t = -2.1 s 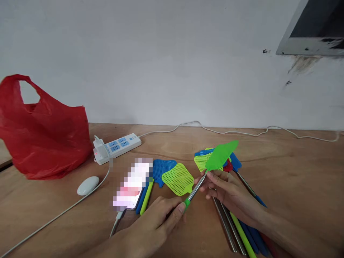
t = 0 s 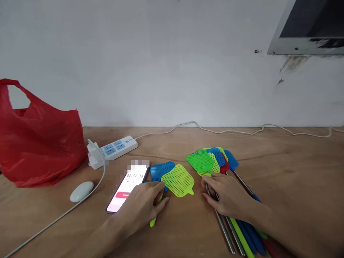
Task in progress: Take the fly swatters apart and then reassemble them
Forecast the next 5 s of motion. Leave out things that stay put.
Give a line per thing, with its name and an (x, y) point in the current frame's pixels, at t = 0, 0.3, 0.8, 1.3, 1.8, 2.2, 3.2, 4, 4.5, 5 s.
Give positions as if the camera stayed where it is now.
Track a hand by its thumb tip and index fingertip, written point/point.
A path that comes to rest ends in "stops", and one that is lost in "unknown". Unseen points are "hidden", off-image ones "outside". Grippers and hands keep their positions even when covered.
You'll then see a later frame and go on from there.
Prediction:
lime-yellow swatter head: (178, 181) (178, 181) (178, 181) (178, 181) (178, 181) (178, 181) (178, 181) (178, 180) (175, 182) (174, 188)
lime-yellow handle grip: (157, 211) (157, 213) (158, 213) (166, 207) (167, 208) (171, 207) (173, 205) (208, 207) (214, 200) (253, 221)
telescopic metal rod: (227, 223) (227, 223) (223, 219) (222, 222) (218, 196) (207, 178) (201, 187) (218, 171) (224, 166) (224, 174)
telescopic metal rod: (220, 219) (220, 219) (213, 216) (208, 220) stops
left hand: (163, 197)/(156, 203) (159, 200)/(154, 206) (158, 204)/(155, 209) (167, 205)/(158, 212) (172, 207)/(169, 205) (173, 206)/(174, 205) (174, 203)/(176, 202) (174, 205)/(181, 191) (173, 201)/(178, 188) (176, 211)/(178, 184)
right hand: (208, 192)/(206, 190) (210, 192)/(206, 191) (213, 192)/(208, 190) (213, 198)/(205, 191) (213, 174)/(211, 165) (218, 162)/(214, 166) (207, 182)/(202, 185) (220, 162)/(218, 168) (226, 156)/(225, 164) (218, 161)/(218, 171)

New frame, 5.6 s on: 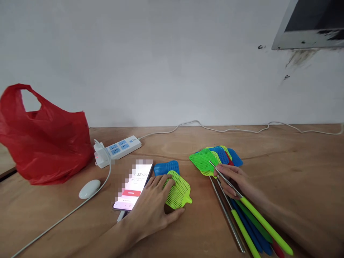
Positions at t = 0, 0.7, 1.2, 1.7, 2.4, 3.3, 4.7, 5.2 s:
lime-yellow swatter head: (177, 190) (176, 181) (176, 181) (175, 178) (176, 180) (176, 179) (233, 160) (222, 169)
lime-yellow handle grip: (265, 224) (273, 237) (271, 237) (272, 234) (268, 236) (264, 239) (172, 203) (164, 201)
telescopic metal rod: (225, 179) (217, 204) (215, 205) (216, 202) (215, 203) (216, 207) (198, 184) (189, 185)
left hand: (181, 210)/(177, 186) (180, 200)/(177, 180) (180, 200)/(177, 180) (174, 190)/(173, 176) (172, 186)/(169, 165) (172, 180)/(170, 160) (183, 202)/(181, 206) (178, 196)/(173, 204)
right hand: (216, 165)/(213, 177) (209, 201)/(206, 202) (207, 204)/(208, 202) (204, 197)/(211, 198) (203, 198)/(209, 198) (202, 202)/(209, 201) (213, 187)/(203, 177) (235, 159)/(233, 151)

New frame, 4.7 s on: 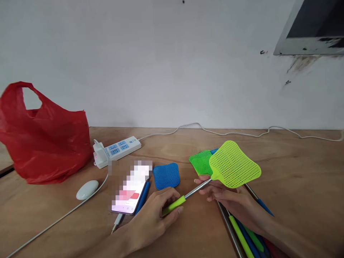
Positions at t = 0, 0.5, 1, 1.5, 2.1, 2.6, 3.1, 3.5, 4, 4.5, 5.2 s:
lime-yellow swatter head: (234, 165) (222, 173) (219, 185) (225, 181) (228, 185) (231, 176) (236, 184) (243, 172) (244, 175) (233, 188) (233, 193)
lime-yellow handle grip: (171, 207) (163, 205) (165, 205) (176, 206) hidden hidden hidden hidden hidden hidden hidden
telescopic metal rod: (198, 188) (189, 189) (190, 193) (191, 199) (189, 207) (190, 202) (187, 213) (186, 203) (187, 203) (188, 213) (187, 217)
left hand: (183, 206)/(180, 210) (177, 199)/(172, 208) (175, 202)/(173, 208) (171, 208)/(174, 208) (175, 218)/(174, 212) (167, 216)/(163, 219) (165, 223)/(162, 226) (156, 222)/(151, 225) (153, 219)/(146, 228) (165, 223)/(162, 228) (170, 226)/(168, 226)
right hand: (214, 191)/(204, 181) (236, 164)/(234, 155) (210, 186)/(204, 182) (201, 196)/(203, 196) (201, 200)/(202, 202) (210, 191)/(212, 196) (209, 196)/(210, 203) (218, 189)/(216, 190) (226, 186)/(222, 193) (215, 203)/(209, 211) (209, 207)/(204, 213)

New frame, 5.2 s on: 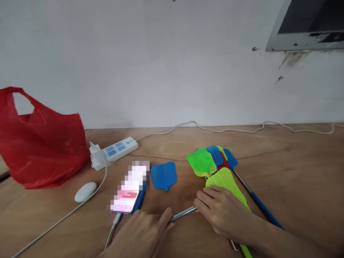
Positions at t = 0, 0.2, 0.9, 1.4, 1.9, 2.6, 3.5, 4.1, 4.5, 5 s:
lime-yellow swatter head: (227, 188) (227, 175) (225, 180) (222, 182) (217, 181) (225, 159) (206, 158) (199, 158) (198, 162) (194, 164)
lime-yellow handle grip: hidden hidden hidden (155, 211) (158, 209) (179, 208) (207, 218) (226, 224) (226, 226) (227, 233)
telescopic metal rod: (184, 213) (183, 202) (186, 205) (183, 198) (181, 197) (198, 185) (207, 188) (212, 189) (211, 188) hidden
blue handle grip: (139, 201) (139, 201) (139, 201) (139, 201) (139, 201) (139, 201) (139, 201) (162, 203) (164, 206) (165, 208)
left hand: (167, 222)/(165, 223) (165, 217)/(160, 221) (173, 214)/(169, 214) (160, 212)/(156, 221) (163, 207)/(159, 217) (179, 210)/(176, 219) (177, 210)/(175, 183) (161, 189)/(165, 190) (165, 192)/(164, 194) (169, 194)/(160, 206)
right hand: (204, 203)/(199, 209) (207, 192)/(205, 201) (202, 195)/(201, 205) (218, 171)/(217, 160) (212, 179)/(212, 181) (205, 172)/(199, 174) unknown

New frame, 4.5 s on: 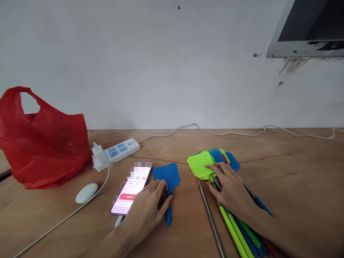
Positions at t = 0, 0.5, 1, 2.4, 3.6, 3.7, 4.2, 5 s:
lime-yellow handle grip: (232, 231) (234, 238) stops
telescopic metal rod: (214, 191) hidden hidden hidden hidden hidden (217, 202) (217, 202)
blue swatter head: (167, 176) (167, 176) (168, 176) (182, 190) stops
blue handle grip: (169, 209) (170, 211) (167, 205) (167, 195) (170, 203) (170, 203) (172, 207) (169, 204)
telescopic metal rod: (211, 218) (211, 218) (217, 217) (217, 221) (211, 221) (216, 221) (217, 179) (213, 186)
left hand: (168, 195)/(166, 197) (171, 197)/(163, 209) (168, 199)/(162, 210) (170, 192)/(169, 195) (175, 199)/(172, 202) (176, 199)/(172, 203) (177, 204)/(175, 208) (176, 201)/(174, 203)
right hand: (211, 180)/(205, 168) (205, 191)/(200, 190) (206, 194)/(200, 191) (201, 209)/(191, 188) (204, 203)/(211, 207) (206, 204)/(213, 208) (216, 172)/(216, 177) (217, 178)/(215, 185)

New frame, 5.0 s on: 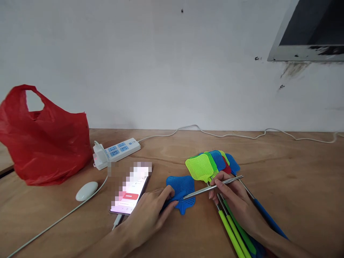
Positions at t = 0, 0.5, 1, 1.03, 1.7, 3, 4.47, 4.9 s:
blue swatter head: (181, 192) (181, 192) (181, 192) (181, 192) (177, 197) (172, 186) (166, 182) (170, 185)
blue handle grip: (169, 203) (172, 202) (184, 206) (190, 210) (245, 228) (246, 224) (256, 233) (257, 235)
telescopic metal rod: (213, 187) (215, 185) (213, 185) (215, 182) (213, 183) (207, 190) (209, 205) (211, 208)
left hand: (176, 201)/(173, 203) (177, 205)/(174, 206) (177, 203)/(180, 205) (176, 201)/(181, 202) (172, 219)/(176, 194) (171, 188)/(167, 176) (166, 182)/(159, 164) (169, 186)/(162, 166)
right hand: (217, 179)/(215, 186) (216, 179)/(212, 186) (209, 181)/(205, 189) (211, 178)/(208, 187) (209, 178)/(200, 179) (205, 189)/(201, 185) (205, 206)/(200, 203) (203, 207)/(199, 206)

